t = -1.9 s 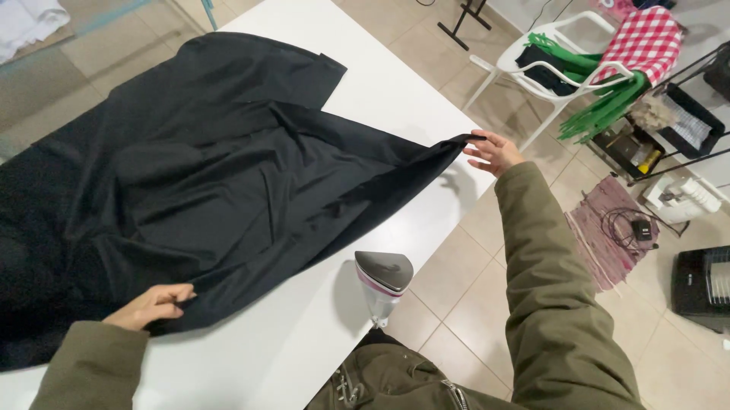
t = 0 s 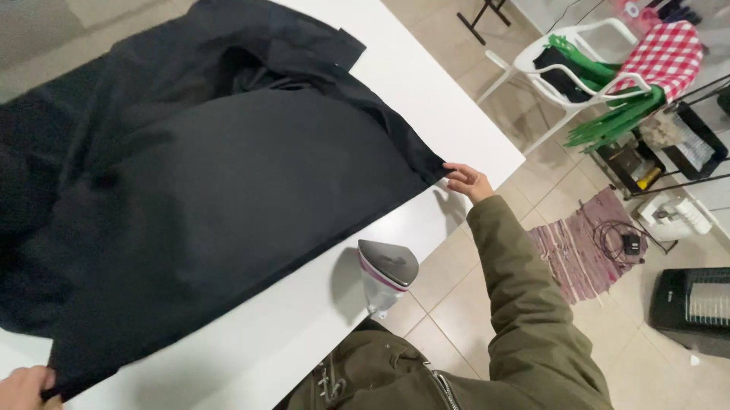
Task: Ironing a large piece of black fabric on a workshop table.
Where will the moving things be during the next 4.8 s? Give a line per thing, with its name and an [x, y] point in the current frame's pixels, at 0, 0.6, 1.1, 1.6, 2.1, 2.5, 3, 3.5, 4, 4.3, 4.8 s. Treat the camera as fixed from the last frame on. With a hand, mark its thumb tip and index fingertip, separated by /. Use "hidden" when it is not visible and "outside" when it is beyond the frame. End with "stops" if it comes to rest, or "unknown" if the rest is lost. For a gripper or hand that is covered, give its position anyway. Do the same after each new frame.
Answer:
large black fabric: [200, 177] [183, 207] [164, 224] stops
white and magenta iron: [386, 274] [386, 274] [364, 257] [330, 267] [327, 261] [326, 253] [333, 251] [342, 249] [363, 257] [374, 224] [377, 221]
left hand: [66, 400]/[60, 376] outside [310, 314]/[308, 283] [326, 308]/[315, 277] [320, 307]/[315, 278] [321, 308]/[314, 277] [323, 309]/[314, 278] [323, 311]/[314, 279] [326, 312]/[312, 279] [350, 263]/[337, 233] [356, 258]/[357, 232]
right hand: [450, 182]/[446, 163] [402, 311]/[399, 286] [385, 290]/[381, 277] [335, 263]/[348, 268] [330, 257]/[341, 260] [330, 250]/[343, 254] [335, 246]/[346, 248] [343, 241]/[354, 246] [368, 246]/[377, 252] [377, 214]/[384, 224] [375, 209]/[383, 220]

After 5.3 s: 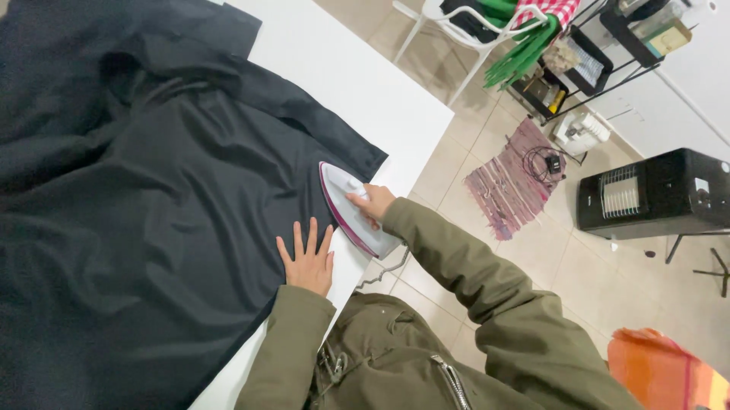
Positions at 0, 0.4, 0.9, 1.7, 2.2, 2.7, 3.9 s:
white and magenta iron: [356, 210] [356, 206] [361, 203] [405, 171] [380, 176] [380, 179] [362, 198]
left hand: [332, 253]/[329, 227] [332, 255]/[329, 229] [330, 256]/[327, 230] [333, 258]/[327, 233] [352, 246]/[337, 217] [353, 246]/[338, 216] [350, 256]/[332, 227]
right hand: [345, 195]/[355, 203] [350, 193]/[359, 202] [355, 191]/[363, 201] [403, 159]/[410, 170] [372, 156]/[379, 167] [373, 158]/[380, 171] [356, 186]/[363, 196]

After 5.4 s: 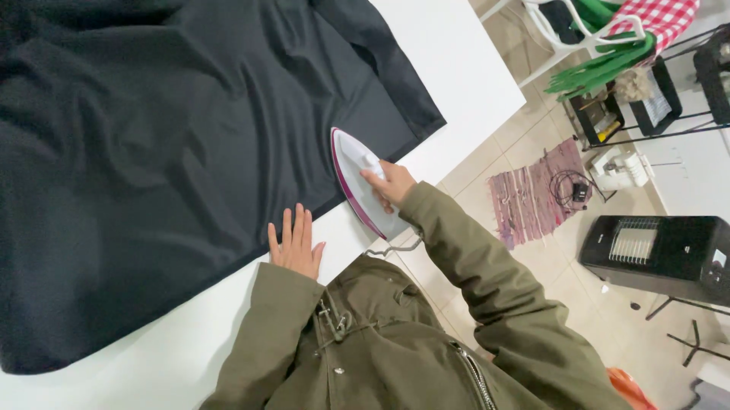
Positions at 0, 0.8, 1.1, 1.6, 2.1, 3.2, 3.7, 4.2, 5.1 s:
large black fabric: [165, 131] [165, 131] [165, 131] [165, 131] [165, 131] [200, 131] [205, 129] [195, 79] [209, 75]
white and magenta iron: [367, 183] [331, 200] [322, 207] [314, 216] [290, 225] [276, 244] [252, 257] [222, 264] [239, 267]
left hand: [325, 246]/[307, 213] [294, 255]/[269, 226] [292, 258]/[267, 229] [288, 259]/[261, 232] [271, 264]/[240, 242] [161, 318]/[157, 306] [169, 308]/[167, 299] [198, 283]/[207, 289] [205, 276]/[211, 285]
right hand: [365, 179]/[367, 183] [325, 196]/[330, 194] [314, 200]/[320, 199] [304, 212]/[313, 212] [282, 226]/[299, 225] [265, 246]/[281, 242] [242, 265]/[265, 262] [213, 273]/[242, 259] [221, 275]/[248, 262]

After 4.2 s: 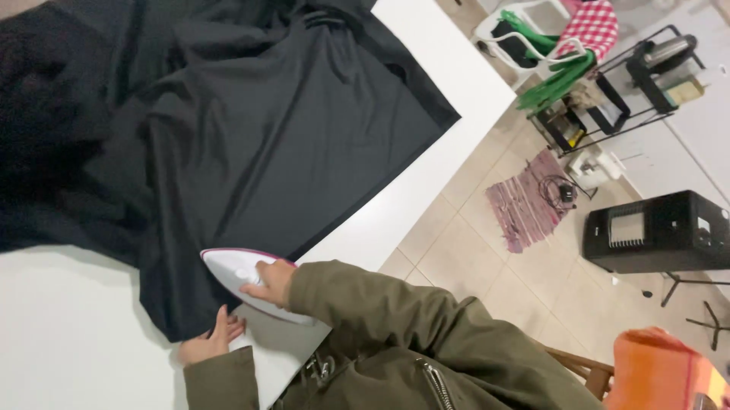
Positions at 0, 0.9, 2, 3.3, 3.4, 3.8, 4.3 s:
white and magenta iron: [253, 281] [269, 283] [269, 280] [280, 272] [273, 272] [284, 269] [284, 267]
right hand: [248, 288]/[270, 276] [254, 290]/[275, 279] [255, 280]/[278, 272] [264, 274]/[285, 268] [263, 272]/[284, 268] [267, 270]/[287, 263] [270, 265]/[290, 260]

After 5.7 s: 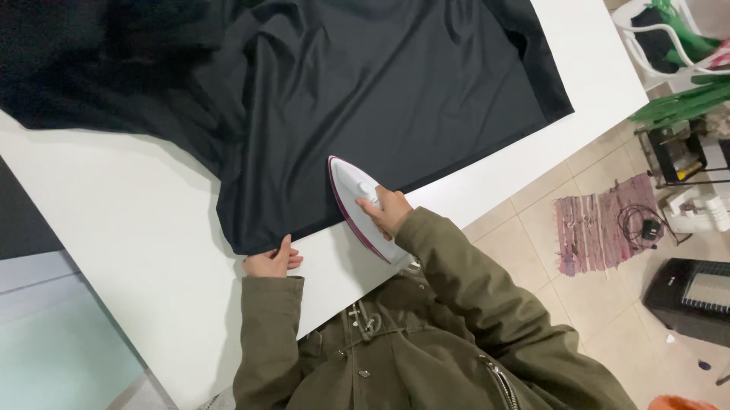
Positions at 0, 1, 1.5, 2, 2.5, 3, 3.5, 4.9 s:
large black fabric: [297, 80] [291, 78] [294, 79] [295, 82] [294, 85] [289, 90] [277, 92] [294, 70]
white and magenta iron: [365, 208] [383, 197] [393, 192] [400, 189] [413, 187] [421, 186] [447, 178] [434, 177]
left hand: [289, 236]/[291, 247] [283, 236]/[287, 247] [284, 237]/[287, 248] [282, 237]/[285, 248] [280, 238]/[284, 250] [277, 241]/[281, 253] [279, 234]/[287, 249] [380, 215]/[386, 189]
right hand: [356, 199]/[368, 204] [375, 184]/[386, 194] [386, 181]/[393, 190] [392, 173]/[400, 184] [408, 171]/[411, 182] [417, 170]/[417, 180] [447, 169]/[443, 178] [423, 173]/[425, 183]

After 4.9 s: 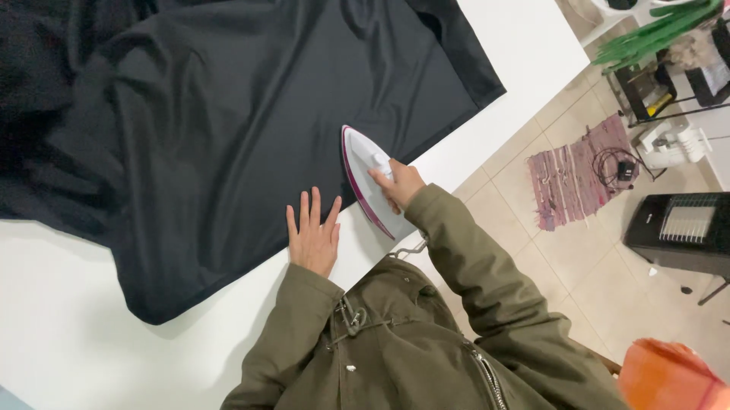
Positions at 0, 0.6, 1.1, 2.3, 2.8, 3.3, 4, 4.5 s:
large black fabric: [211, 114] [211, 114] [211, 114] [211, 114] [216, 9] [175, 14] [157, 64] [157, 71]
white and magenta iron: [374, 182] [555, 114] [621, 40] [607, 71] stops
left hand: [337, 223]/[337, 196] [332, 216]/[314, 188] [449, 162]/[438, 124] unknown
right hand: [371, 173]/[378, 180] [553, 126]/[549, 128] [570, 80]/[589, 63] [474, 129]/[469, 111] [468, 126]/[474, 101] [502, 60]/[512, 47] [484, 24]/[485, 22] [480, 30]/[483, 30]

